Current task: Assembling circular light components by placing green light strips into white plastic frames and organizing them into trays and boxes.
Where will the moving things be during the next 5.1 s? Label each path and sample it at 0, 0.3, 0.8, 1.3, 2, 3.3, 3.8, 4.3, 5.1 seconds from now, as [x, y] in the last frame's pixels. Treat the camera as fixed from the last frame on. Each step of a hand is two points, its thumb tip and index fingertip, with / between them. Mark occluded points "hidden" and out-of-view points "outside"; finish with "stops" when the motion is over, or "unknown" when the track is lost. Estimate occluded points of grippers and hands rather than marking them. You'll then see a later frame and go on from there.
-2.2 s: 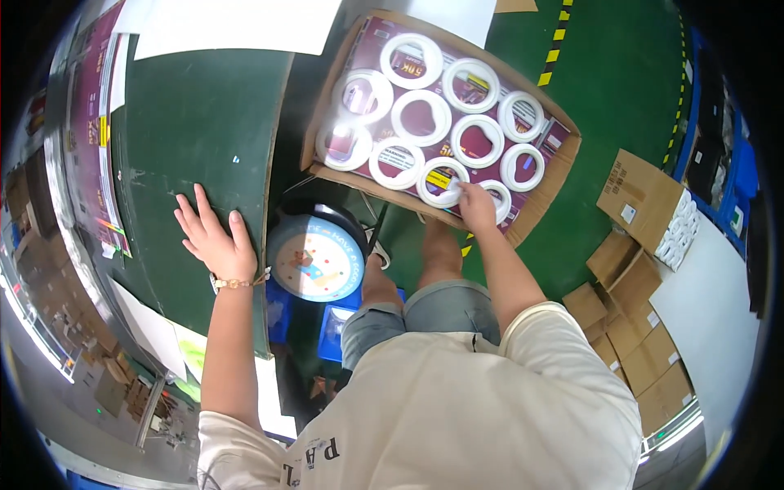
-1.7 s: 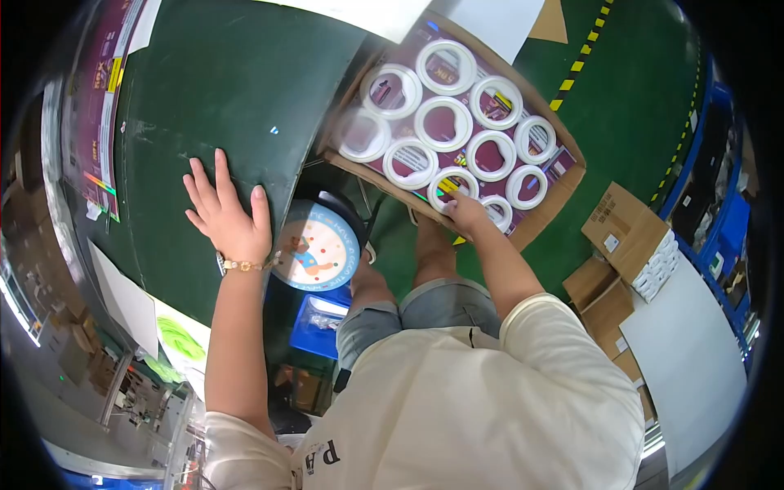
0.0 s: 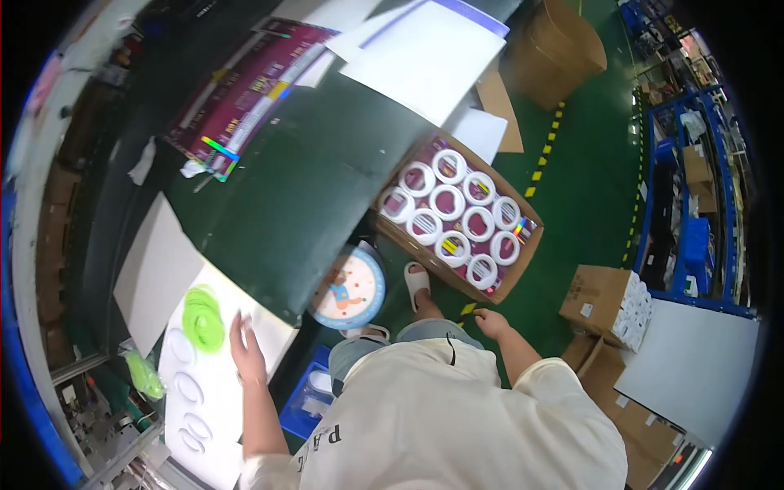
purple printed packaging sheet: [245, 96] [245, 96] [245, 96] [243, 93] [221, 137] [298, 208] [304, 202] [295, 215] [293, 222]
left hand: [252, 338]/[238, 320] [290, 379]/[261, 368] [337, 348]/[296, 370] [346, 350]/[301, 369] [325, 350]/[284, 368] [296, 377]/[263, 363] [316, 382]/[284, 372] [328, 362]/[299, 353] [240, 286]/[227, 275]
right hand: [476, 319]/[475, 313] [439, 272]/[435, 264] [299, 139]/[300, 134] [299, 101]/[303, 83] [296, 160]/[294, 170] [339, 253]/[326, 238] [370, 236]/[353, 212] [396, 202]/[374, 182] [498, 281]/[486, 254]

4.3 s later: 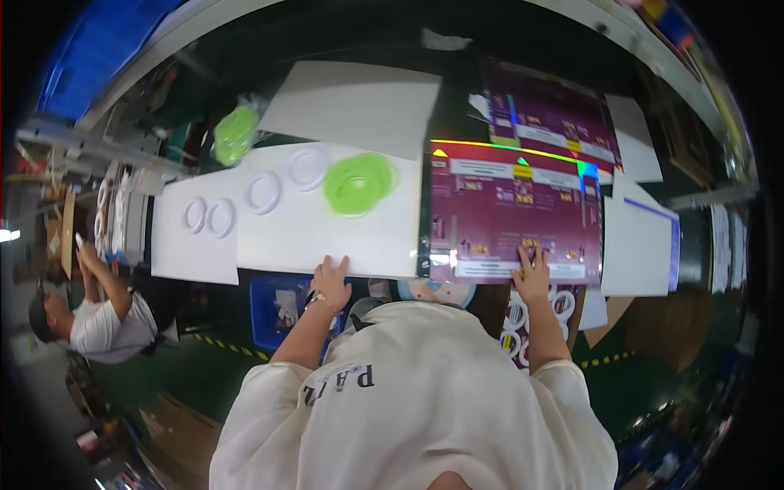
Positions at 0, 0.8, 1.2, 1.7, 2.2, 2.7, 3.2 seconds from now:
white plastic ring frame: [307, 168] [307, 168] [307, 168] [307, 168] [315, 172] [327, 169] [327, 169]
white plastic ring frame: [263, 192] [263, 192] [263, 192] [263, 192] [263, 192] [289, 195] [297, 201]
left hand: [347, 286]/[342, 257] [381, 176]/[381, 157] [422, 181]/[412, 158] [406, 188]/[397, 162] [336, 200]/[326, 172] [355, 219]/[343, 193] [309, 220]/[295, 192]
right hand: [513, 273]/[521, 247] [491, 386]/[509, 365] [488, 369]/[502, 351] [485, 374]/[494, 361] [490, 349]/[494, 340] [483, 328]/[482, 320] [443, 355]/[447, 354]

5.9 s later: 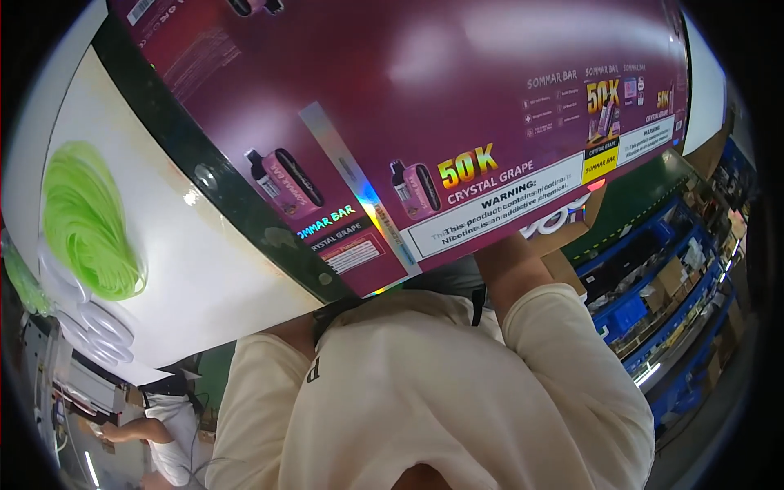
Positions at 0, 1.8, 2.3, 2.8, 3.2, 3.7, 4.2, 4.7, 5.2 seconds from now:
white plastic ring frame: [61, 276] [61, 276] [61, 276] [61, 276] [61, 276] [79, 224] [176, 282] [216, 348] [216, 348]
white plastic ring frame: hidden [111, 363] [111, 363] [111, 363] [111, 363] [144, 261] [306, 213] [297, 206] [291, 233]
white plastic ring frame: [119, 371] [119, 371] [119, 371] [119, 371] [119, 371] [119, 371] [119, 371] [115, 333] [127, 308]
white plastic ring frame: [82, 362] [82, 362] [82, 362] [82, 362] [82, 362] [82, 362] [82, 362] [82, 362] [79, 312]
white plastic ring frame: [107, 376] [107, 376] [107, 376] [107, 376] [107, 376] [107, 376] [107, 376] [107, 376] [111, 330]
pile of green light strips: [92, 220] [92, 220] [92, 220] [92, 220] [92, 220] [112, 110] [86, 274] stops
left hand: [352, 313]/[345, 296] [294, 290]/[297, 257] outside outside [121, 255]/[98, 233] [139, 190]/[107, 161] [265, 106]/[195, 90] [123, 249]/[88, 260] [121, 237]/[90, 233]

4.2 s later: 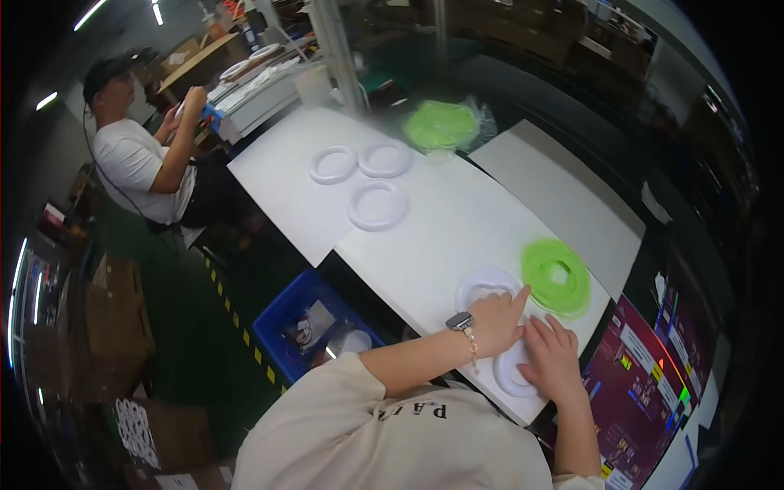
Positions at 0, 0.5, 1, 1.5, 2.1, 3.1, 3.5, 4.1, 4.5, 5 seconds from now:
white plastic ring frame: [488, 296] [525, 330] stops
white plastic ring frame: [521, 369] [532, 362] [530, 362] [547, 393] [561, 392] [565, 349] stops
white plastic ring frame: [377, 205] [386, 199] [385, 217] [497, 262] stops
white plastic ring frame: [385, 159] [385, 159] [402, 166] [453, 211] [472, 197] stops
white plastic ring frame: [333, 164] [333, 164] [350, 180] [412, 261] [430, 281] stops
white plastic ring frame: hidden [304, 147] [304, 147] [304, 147] [317, 182] [402, 226] [424, 223] stops
thin green light strip: hidden hidden hidden hidden hidden hidden hidden [561, 304] [566, 346] [560, 333]
left hand: [518, 332]/[523, 290] [387, 214]/[381, 172] [384, 211]/[390, 177] [437, 228]/[424, 195] [329, 196]/[327, 177] [413, 275]/[402, 235] [429, 257]/[441, 237] [551, 296]/[554, 292] [544, 290]/[544, 287] [550, 323]/[554, 320]
right hand: [525, 370]/[529, 330] [549, 358]/[538, 331] [535, 349]/[517, 328] [562, 384]/[547, 368] [579, 394]/[586, 375] [568, 348]/[575, 330] [547, 298]/[550, 291] [568, 318]/[574, 315] [590, 411]/[584, 401] [563, 355]/[569, 350]

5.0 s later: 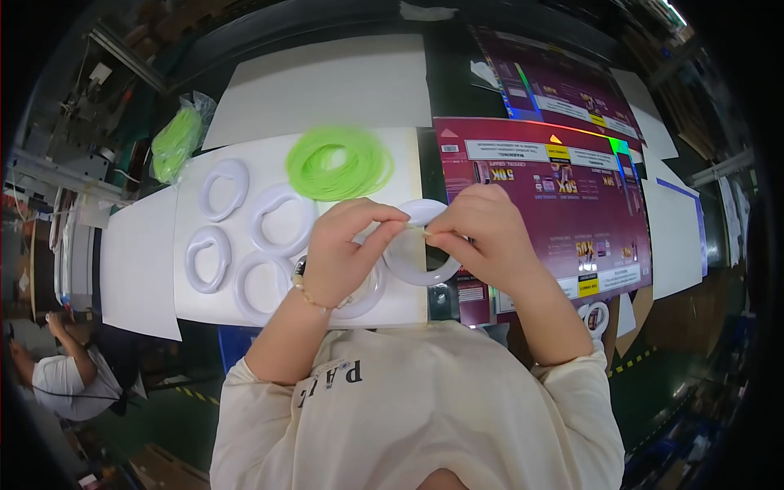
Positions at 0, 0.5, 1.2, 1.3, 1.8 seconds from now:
thin green light strip: [416, 227] [420, 216] [462, 219] [458, 215] [410, 226]
left hand: [396, 226]/[398, 220] [373, 217]/[375, 215] [378, 219]/[380, 215] [378, 220]/[382, 216] [392, 234]/[392, 229]
right hand: [439, 243]/[440, 234] [462, 231]/[463, 223] [536, 215]/[526, 213] [527, 209]/[517, 202] [425, 230]/[420, 220]

